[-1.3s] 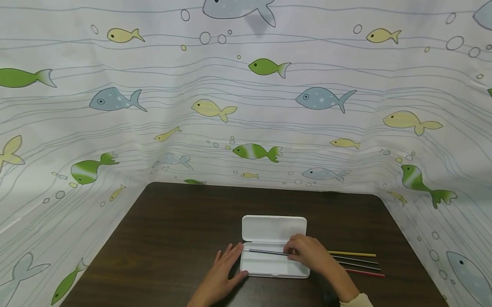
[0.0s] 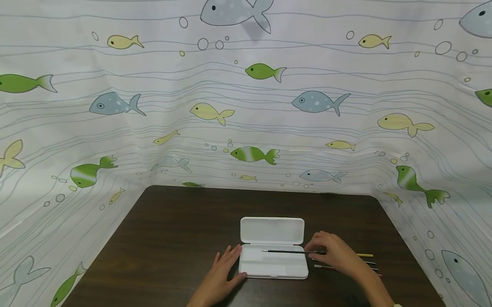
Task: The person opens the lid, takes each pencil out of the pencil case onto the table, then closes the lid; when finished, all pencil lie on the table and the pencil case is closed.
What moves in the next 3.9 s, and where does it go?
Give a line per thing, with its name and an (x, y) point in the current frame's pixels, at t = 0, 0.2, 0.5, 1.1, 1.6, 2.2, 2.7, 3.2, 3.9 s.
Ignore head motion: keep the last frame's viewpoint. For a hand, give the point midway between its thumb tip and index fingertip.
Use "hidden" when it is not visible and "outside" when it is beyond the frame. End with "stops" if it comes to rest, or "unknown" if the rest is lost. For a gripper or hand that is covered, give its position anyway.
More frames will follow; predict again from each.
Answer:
black pencil with white cap: (292, 252) (310, 254) (335, 260) (346, 267) (345, 276) stops
right hand: (306, 257) (323, 261) (350, 270) (366, 277) (363, 287) (362, 286) (321, 237) (295, 222) (297, 235)

